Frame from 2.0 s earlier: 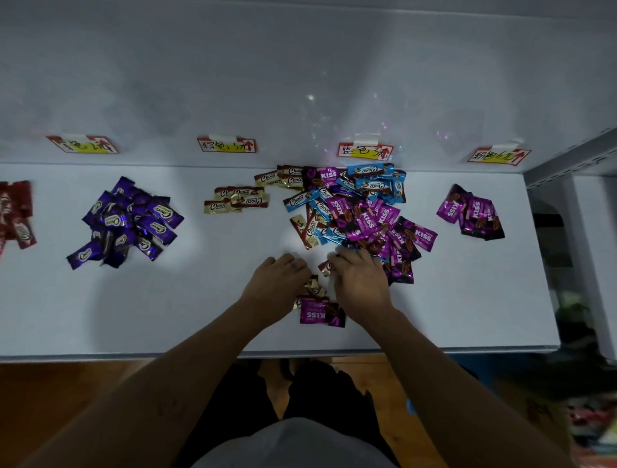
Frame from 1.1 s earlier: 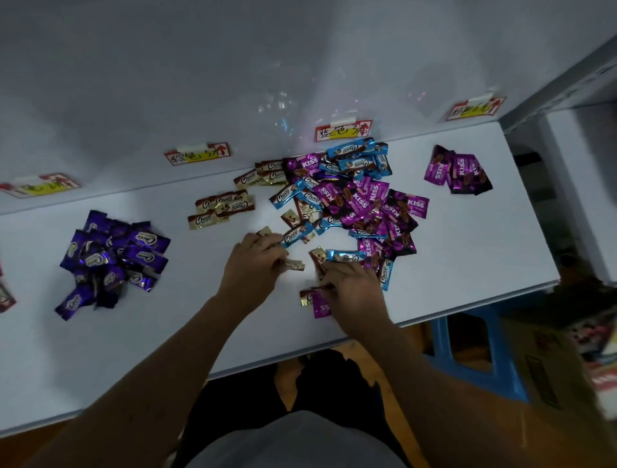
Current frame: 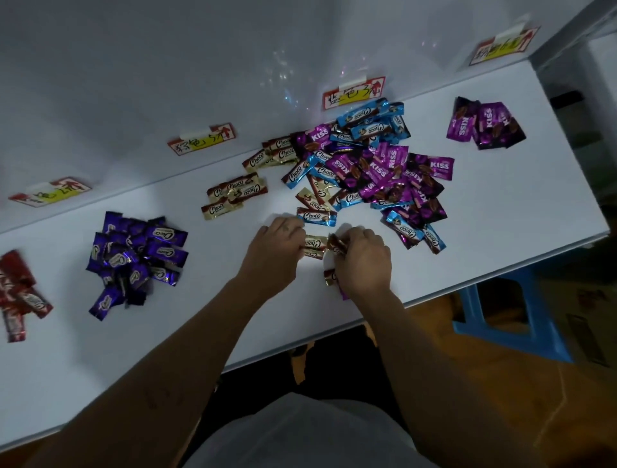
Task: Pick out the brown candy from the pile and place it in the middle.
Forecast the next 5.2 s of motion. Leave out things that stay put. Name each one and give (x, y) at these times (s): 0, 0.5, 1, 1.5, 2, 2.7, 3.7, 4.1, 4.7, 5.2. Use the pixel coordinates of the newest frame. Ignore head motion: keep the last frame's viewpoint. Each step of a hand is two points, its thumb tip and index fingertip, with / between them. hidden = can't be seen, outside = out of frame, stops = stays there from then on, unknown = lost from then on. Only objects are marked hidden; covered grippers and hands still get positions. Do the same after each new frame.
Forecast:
bunch of brown and gold candies: (313, 247) (302, 252) (320, 218) (315, 218) (311, 225) (273, 271) (228, 215) (250, 206) hidden hidden
bunch of brown and gold candies: (336, 245) (336, 247) (348, 239) (364, 201) (359, 222) (331, 249) (250, 205) (257, 207) stops
small cluster of brown and gold candies: (271, 154) (271, 154) (271, 154) (271, 154) (271, 154) (271, 154) (271, 154) (271, 154) (272, 160) (254, 164)
left hand: (295, 251)/(296, 245) (290, 255)/(293, 246) (290, 226)/(309, 214) (301, 225)/(304, 220) (304, 232)/(300, 234) (276, 275)/(267, 259) (226, 215)/(212, 208) (250, 211)/(244, 188) (273, 186)/(269, 155) (279, 197)/(279, 159)
right hand: (341, 247)/(346, 233) (339, 253)/(339, 240) (347, 241)/(346, 235) (357, 209)/(362, 204) (350, 233)/(354, 226) (324, 259)/(323, 244) (245, 214)/(247, 197) (284, 211)/(288, 180) (317, 183)/(317, 144) (287, 181)/(296, 145)

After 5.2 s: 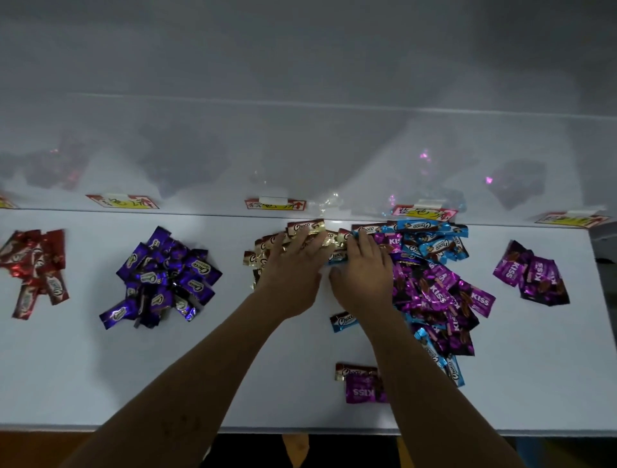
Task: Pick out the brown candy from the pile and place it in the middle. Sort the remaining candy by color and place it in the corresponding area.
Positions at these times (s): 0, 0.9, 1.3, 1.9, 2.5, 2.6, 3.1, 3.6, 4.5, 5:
small cluster of brown and gold candies: (307, 230) (275, 222) (268, 223) stops
blue Choco candy: hidden hidden hidden (363, 269) (398, 261) (408, 265) (396, 250) (412, 277) (411, 251) (411, 251)
blue Choco candy: hidden hidden (364, 249) (364, 249) (364, 249) (368, 255) (378, 251) (389, 247) (369, 252) (369, 252)
blue Choco candy: (343, 320) (343, 320) (343, 320) (343, 320) (343, 320) (343, 320) (343, 320) (343, 320) (354, 287) (359, 269)
left hand: (320, 271)/(332, 236) (284, 250)/(283, 240) (272, 324)/(269, 298) (333, 291)/(342, 255) (365, 267)/(358, 261) (372, 272)/(368, 266) (386, 294)/(380, 289) (385, 258)/(382, 260) (378, 319)/(372, 289) (375, 279)/(362, 249)
right hand: (333, 259)/(352, 228) (343, 247)/(344, 234) (293, 255)/(291, 253) (373, 293)/(382, 267) (409, 270)/(408, 273) (420, 277)/(420, 279) (407, 261)/(405, 254) (421, 294)/(419, 295) (416, 271)/(414, 252) (437, 235)/(432, 227)

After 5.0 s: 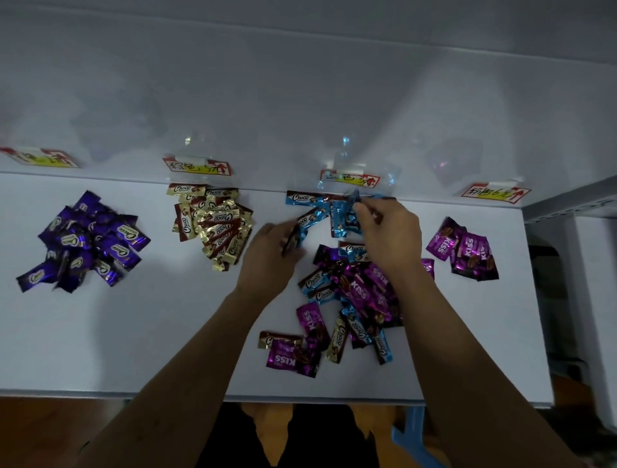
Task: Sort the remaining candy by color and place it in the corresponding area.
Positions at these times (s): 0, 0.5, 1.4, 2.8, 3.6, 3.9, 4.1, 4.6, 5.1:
blue Choco candy: (292, 240) (310, 232) stops
pink KISS candy packets: hidden hidden (375, 271) (443, 334) (491, 255) (485, 266) stops
left hand: (303, 248)/(292, 219) (316, 284)/(306, 272) (348, 298)/(356, 259) (399, 317)/(391, 322) (456, 278)/(435, 263) (419, 318)/(407, 303) (384, 323)/(374, 305) (365, 293)/(356, 265) (363, 296)/(349, 272)
right hand: (359, 203)/(359, 197) (359, 255)/(365, 237) (358, 295)/(385, 254) (459, 337)/(459, 331) (516, 253)/(504, 256) (507, 269)/(498, 265) (497, 278)/(505, 257) (404, 292)/(403, 274) (405, 280)/(409, 278)

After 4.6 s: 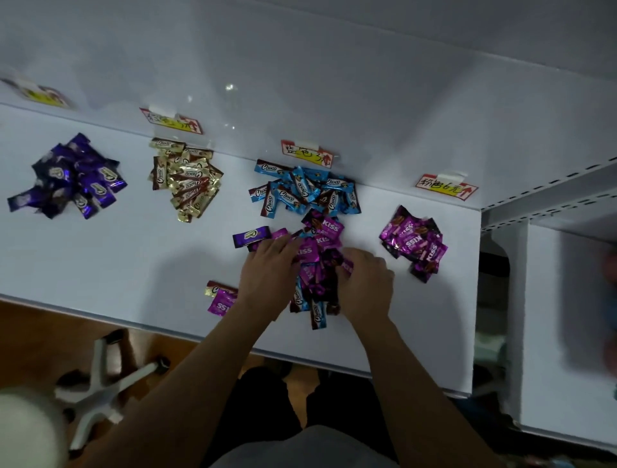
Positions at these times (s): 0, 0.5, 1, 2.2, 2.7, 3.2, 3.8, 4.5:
bunch of pink KISS candies: hidden hidden (276, 241) (262, 266) (266, 279) (254, 258) (236, 293) (268, 280)
bunch of pink KISS candies: (339, 262) (347, 255) (317, 225) (343, 229) (322, 254) (356, 250) (343, 255) (347, 272)
left hand: (301, 258)/(300, 232) (303, 263)/(296, 240) (261, 252)/(258, 245) (250, 268)/(247, 260) (261, 287)/(257, 271) (248, 264)/(245, 259) (232, 302)/(215, 293) (259, 280)/(249, 264)
right hand: (341, 265)/(345, 249) (342, 253)/(349, 253) (318, 230)/(308, 217) (328, 241)/(327, 233) (321, 258)/(312, 237) (344, 246)/(344, 240) (317, 278)/(329, 269) (331, 269)/(333, 264)

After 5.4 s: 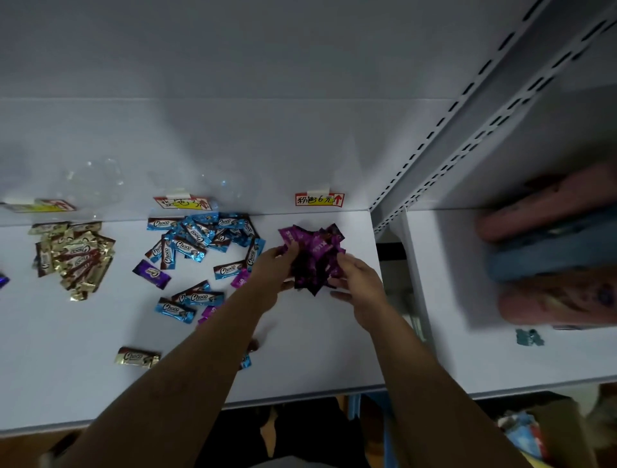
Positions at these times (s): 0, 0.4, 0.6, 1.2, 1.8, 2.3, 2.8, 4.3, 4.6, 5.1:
few pink KISS candies: hidden (222, 315) (220, 316) (215, 319) (204, 325) (234, 308) (232, 295) hidden hidden hidden
purple candy bar: (151, 274) (151, 274) (151, 274) (151, 274) (151, 274) (151, 274) (151, 274) (151, 274) (160, 270) (164, 269)
blue Choco candy: (218, 338) (218, 338) (218, 338) (218, 338) (170, 346) stops
left hand: (298, 248)/(294, 253) (312, 276)/(309, 256) (280, 288)/(276, 268) (196, 344)/(199, 321) (158, 357)/(168, 328) (206, 337)/(226, 307) (196, 317)/(194, 313) (135, 314)/(126, 301) (70, 326)/(69, 312) (22, 320)/(30, 304)
right hand: (337, 254)/(334, 258) (338, 275)/(339, 267) (312, 286)/(321, 263) (223, 330)/(227, 314) (215, 318)/(222, 319) (240, 304)/(247, 302) (238, 302)/(247, 284) (198, 295)/(200, 272) (133, 286)/(146, 269) (141, 279)/(152, 262)

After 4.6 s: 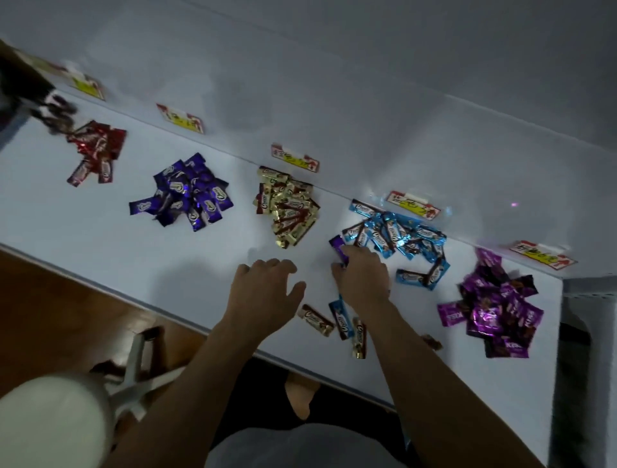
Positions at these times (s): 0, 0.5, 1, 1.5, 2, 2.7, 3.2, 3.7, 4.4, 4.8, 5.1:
purple candy bar: (339, 248) (336, 247) (300, 268) (262, 251) (204, 240) hidden hidden hidden hidden hidden hidden
blue Choco candy: (396, 350) (396, 350) (396, 350) (396, 350) (396, 350) (396, 350) (396, 350) (396, 350) (394, 336) (390, 342) (383, 337)
blue Choco candy: (339, 284) (339, 284) (339, 284) (339, 284) (339, 284) (339, 284) (339, 284) (339, 284) (339, 284) (342, 295) (340, 301)
left hand: (306, 276)/(296, 261) (268, 252)/(266, 239) (283, 290)/(281, 260) (257, 272)/(259, 262) (158, 228)/(150, 213) (149, 214)/(152, 201) (168, 241)/(183, 232) (296, 288)/(316, 260) (331, 326)/(338, 303) (344, 316)/(350, 279) (343, 310)/(343, 289)
right hand: (337, 258)/(344, 245) (330, 251)/(340, 239) (304, 266)/(306, 262) (277, 251)/(277, 246) (195, 229)/(200, 236) (174, 273)/(206, 241) (204, 261)/(245, 236) (330, 310)/(366, 297) (379, 349)/(388, 331) (382, 351)/(396, 337) (384, 345)/(394, 341)

